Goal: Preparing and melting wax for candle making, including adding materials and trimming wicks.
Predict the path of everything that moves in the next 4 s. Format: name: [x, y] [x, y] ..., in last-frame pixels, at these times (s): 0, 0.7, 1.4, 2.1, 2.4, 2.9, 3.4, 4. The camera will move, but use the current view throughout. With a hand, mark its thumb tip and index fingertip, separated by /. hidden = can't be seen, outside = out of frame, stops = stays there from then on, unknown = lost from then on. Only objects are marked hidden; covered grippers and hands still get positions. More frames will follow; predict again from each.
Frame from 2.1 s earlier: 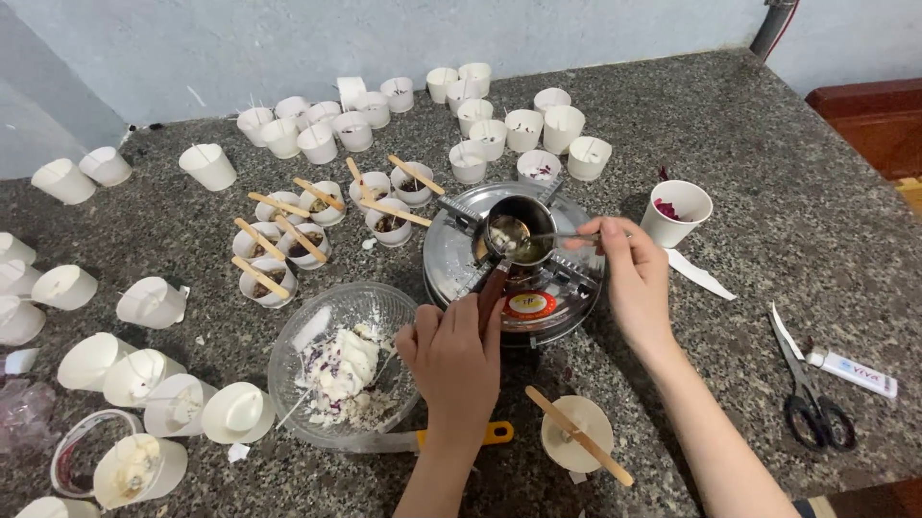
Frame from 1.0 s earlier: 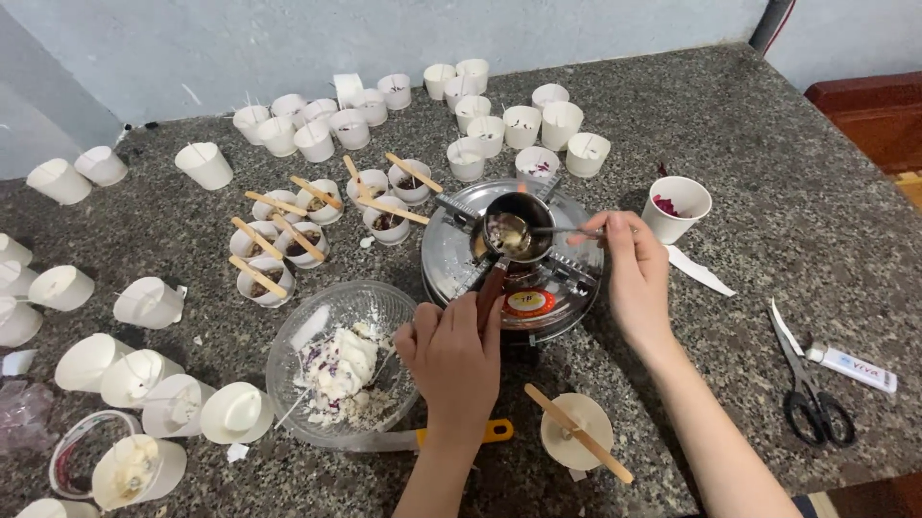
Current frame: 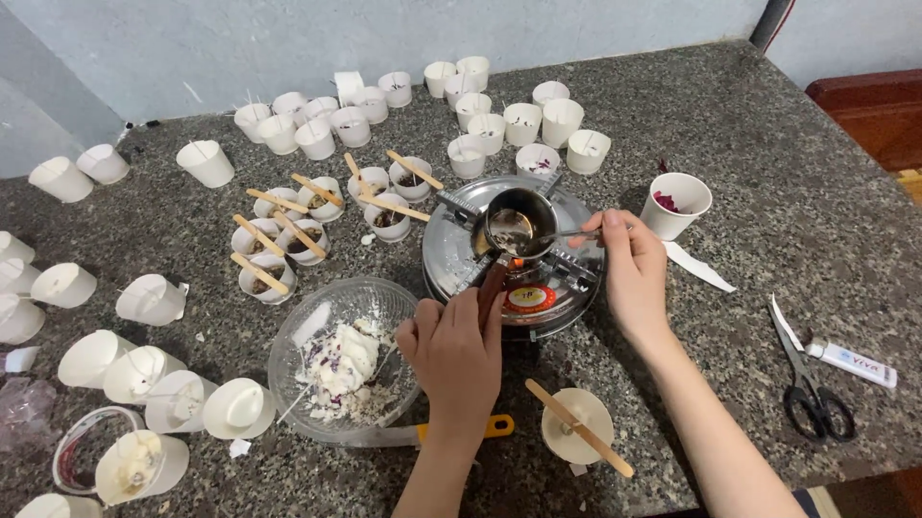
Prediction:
right hand: [606, 212]/[578, 230] [622, 223]/[596, 232] [637, 211]/[600, 224] [621, 217]/[594, 227] [620, 219]/[593, 230] [620, 222]/[592, 235] [575, 276]/[566, 260] [590, 250]/[577, 248]

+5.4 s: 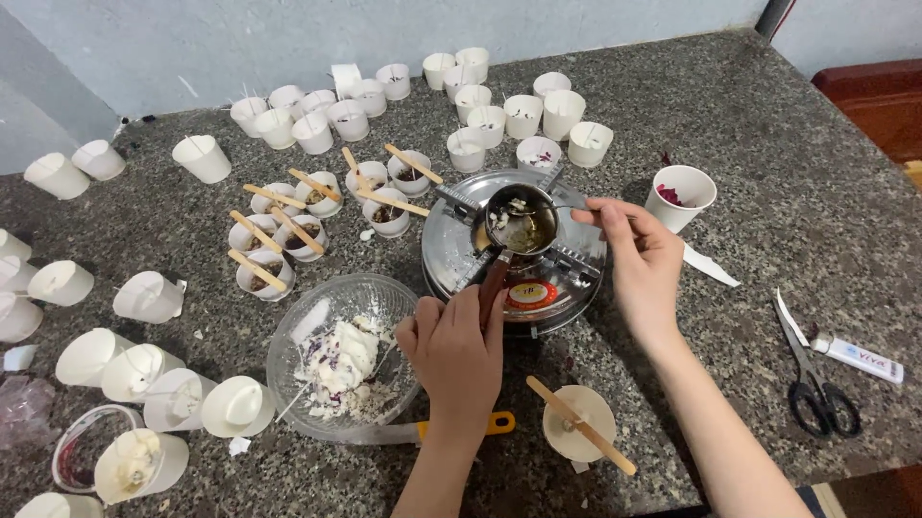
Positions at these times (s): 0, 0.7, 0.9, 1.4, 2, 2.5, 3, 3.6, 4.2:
metal spoon: [552, 209] [563, 227] [562, 218] [565, 218] [560, 228] [557, 243] [537, 262] [565, 213] [548, 231]
right hand: [606, 207]/[585, 203] [615, 205]/[589, 219] [620, 201]/[593, 211] [625, 214]/[593, 214] [641, 204]/[598, 220] [614, 219]/[578, 241] [580, 271]/[546, 276] [636, 209]/[594, 220] [598, 220]/[569, 234]

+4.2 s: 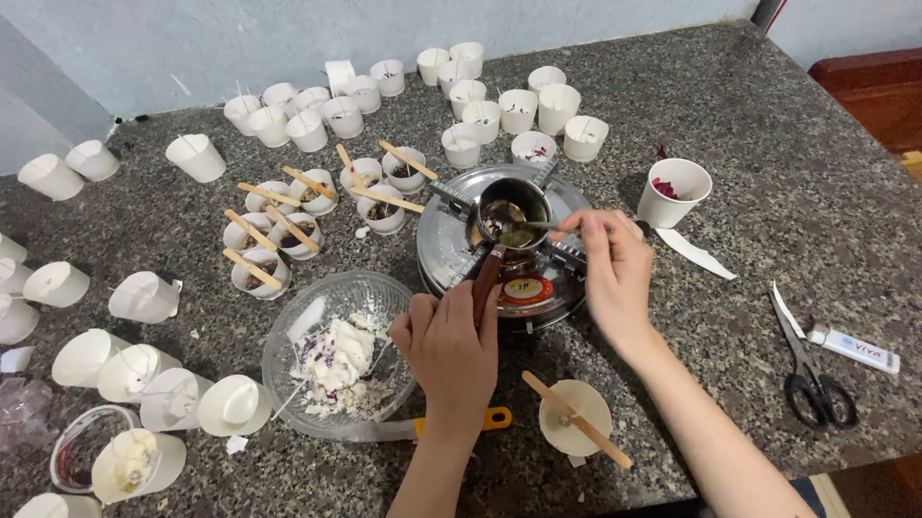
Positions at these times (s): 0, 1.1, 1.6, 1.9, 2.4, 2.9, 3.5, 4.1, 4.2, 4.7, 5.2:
metal spoon: [542, 226] [559, 222] [546, 225] [554, 216] [551, 224] [564, 219] [565, 213] [556, 209] [560, 211] [551, 212] [557, 219]
right hand: [592, 214]/[563, 229] [610, 214]/[581, 232] [593, 207]/[564, 224] [615, 208]/[578, 222] [596, 201]/[570, 220] [623, 199]/[592, 219] [618, 206]/[585, 219] [612, 199]/[579, 210] [608, 204]/[581, 216] [595, 201]/[566, 212] [602, 205]/[579, 220]

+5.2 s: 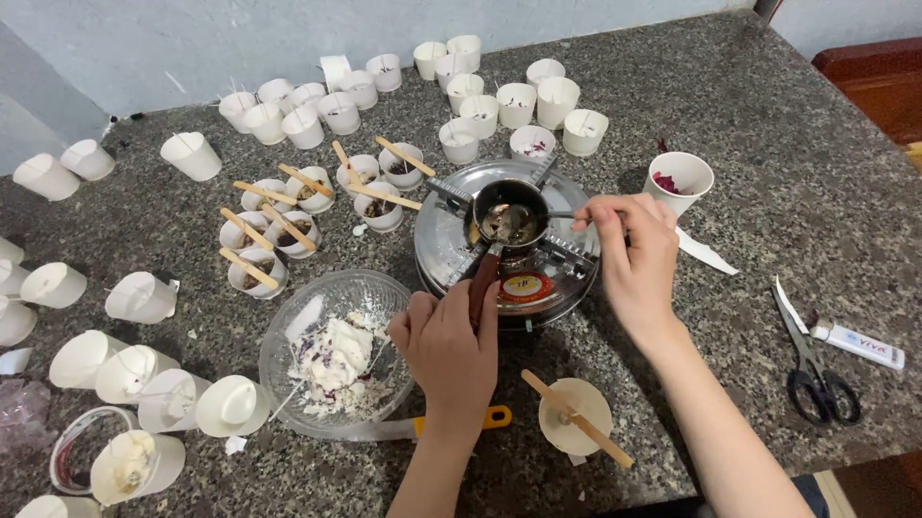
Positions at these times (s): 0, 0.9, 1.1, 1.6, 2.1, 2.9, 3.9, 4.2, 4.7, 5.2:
right hand: [602, 201]/[579, 216] [623, 192]/[586, 211] [582, 207]/[560, 212] [591, 213]/[567, 219] [615, 196]/[588, 209] [582, 212]/[567, 217] [610, 197]/[583, 219] [582, 209]/[563, 207] [618, 194]/[589, 209] [582, 212]/[571, 214]

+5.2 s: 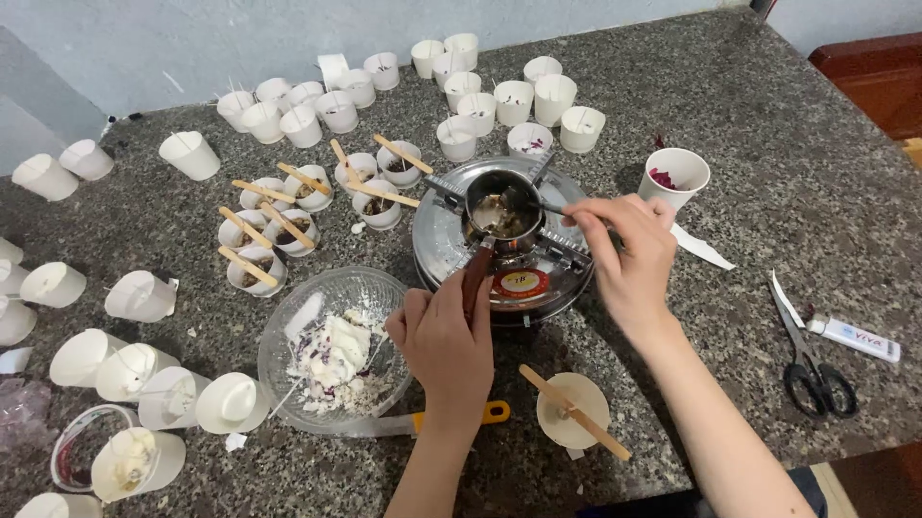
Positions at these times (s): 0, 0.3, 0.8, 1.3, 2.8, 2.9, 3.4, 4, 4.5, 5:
small dark glass bottle: hidden hidden hidden hidden [526, 176] [516, 180] [526, 156] [643, 184] [637, 252] [631, 257]
right hand: [578, 208]/[567, 209] [598, 203]/[578, 211] [601, 191]/[573, 211] [594, 203]/[563, 191] [498, 190]/[506, 182] [496, 189]/[505, 180] [508, 169]/[514, 146] [624, 202]/[659, 167] [615, 274]/[627, 234] [646, 259]/[668, 230]

